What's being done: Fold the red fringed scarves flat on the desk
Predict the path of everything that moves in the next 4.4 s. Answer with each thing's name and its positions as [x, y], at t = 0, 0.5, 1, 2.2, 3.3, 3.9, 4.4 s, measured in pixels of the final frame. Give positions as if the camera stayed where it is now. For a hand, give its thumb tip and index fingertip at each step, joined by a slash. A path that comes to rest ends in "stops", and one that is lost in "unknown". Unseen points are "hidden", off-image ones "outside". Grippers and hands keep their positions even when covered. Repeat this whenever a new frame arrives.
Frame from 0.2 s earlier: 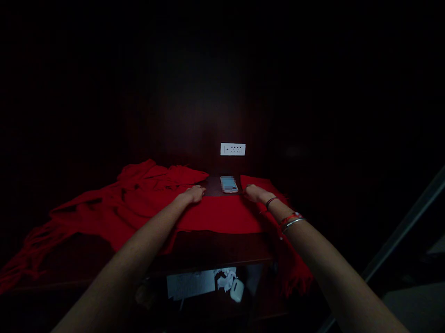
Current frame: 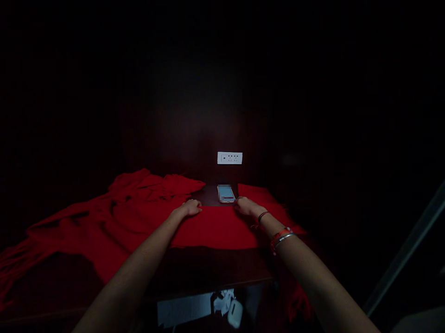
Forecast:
red fringed scarf: [210, 226] [209, 226] [208, 225] [210, 220] [210, 222] [209, 220] [208, 216]
left hand: [202, 210]/[202, 210] [201, 208]/[205, 204] [203, 202]/[204, 204] [199, 200]/[198, 199] [211, 203]/[211, 203] [206, 200]/[205, 202] [200, 194]/[200, 195]
right hand: [236, 207]/[235, 205] [226, 206]/[224, 205] [223, 203]/[222, 203] [232, 199]/[233, 202] [215, 207]/[213, 196] [225, 207]/[225, 207] [226, 192]/[226, 195]

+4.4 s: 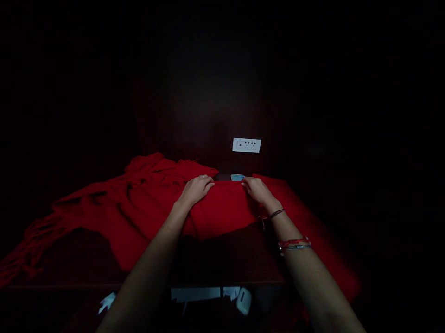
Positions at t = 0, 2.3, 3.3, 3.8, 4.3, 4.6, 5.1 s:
red fringed scarf: [221, 207] [217, 203] [236, 205] [233, 199] [237, 199] [236, 202] [241, 205]
left hand: [214, 183]/[213, 184] [172, 176]/[164, 178] [224, 208]/[234, 206] [221, 199]/[223, 197] [231, 202]/[232, 201] [223, 201]/[225, 203] [238, 207]/[239, 206]

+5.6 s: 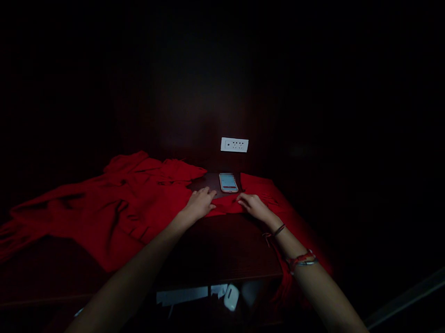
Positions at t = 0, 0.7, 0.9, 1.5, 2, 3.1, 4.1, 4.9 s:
red fringed scarf: [222, 205] [225, 204] [225, 205] [230, 204] [228, 201] [233, 205] [233, 196] [225, 203]
left hand: [213, 204]/[215, 196] [220, 198]/[217, 199] [217, 197]/[214, 199] [227, 207]/[230, 193] [222, 196]/[224, 199] [228, 204]/[225, 205] [228, 197]/[228, 196] [199, 209]/[195, 208]
right hand: [240, 201]/[238, 202] [246, 204]/[240, 196] [246, 206]/[239, 197] [244, 197]/[241, 193] [248, 197]/[247, 193] [249, 193]/[250, 199] [254, 186]/[255, 192] [267, 168]/[271, 173]

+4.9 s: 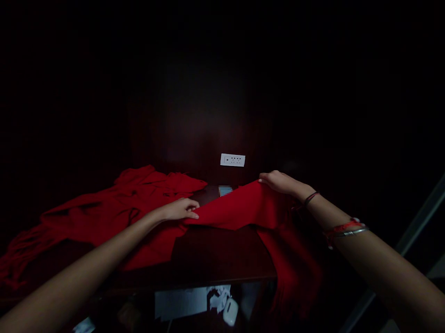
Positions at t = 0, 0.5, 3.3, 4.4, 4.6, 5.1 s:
red fringed scarf: [224, 211] [215, 198] [199, 182] [211, 224] [215, 226] [216, 228]
left hand: [202, 216]/[198, 216] [196, 196]/[195, 199] [135, 165]/[134, 167] [177, 208]/[176, 207] [211, 213]/[209, 207] [209, 220]/[203, 211]
right hand: [260, 181]/[263, 185] [272, 158]/[273, 160] [268, 171]/[267, 176] [266, 211]/[263, 214] [225, 215]/[223, 205] [261, 215]/[260, 207]

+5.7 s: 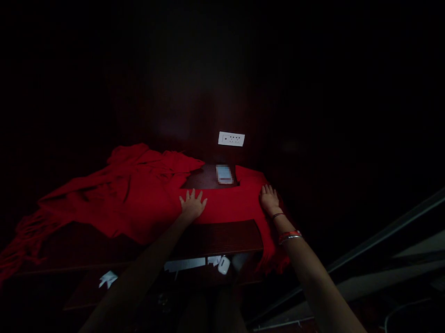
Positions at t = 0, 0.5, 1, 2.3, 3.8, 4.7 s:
red fringed scarf: [214, 205] [216, 207] [215, 206] [201, 205] [206, 209] [189, 206]
right hand: [260, 193]/[261, 186] [234, 200]/[233, 192] [236, 201]/[237, 190] [213, 222]/[213, 223] [212, 209]/[215, 198] [189, 228]/[186, 218]

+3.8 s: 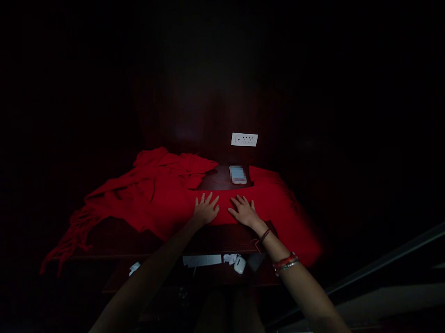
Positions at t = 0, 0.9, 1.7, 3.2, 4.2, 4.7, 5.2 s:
red fringed scarf: [222, 207] [206, 205] [207, 204] [204, 206] stops
right hand: [228, 208]/[230, 197] [207, 225]/[204, 216] [215, 223]/[211, 222] [223, 220]/[221, 220] [217, 219]/[215, 222] [214, 227]/[209, 220] [214, 226]/[212, 227]

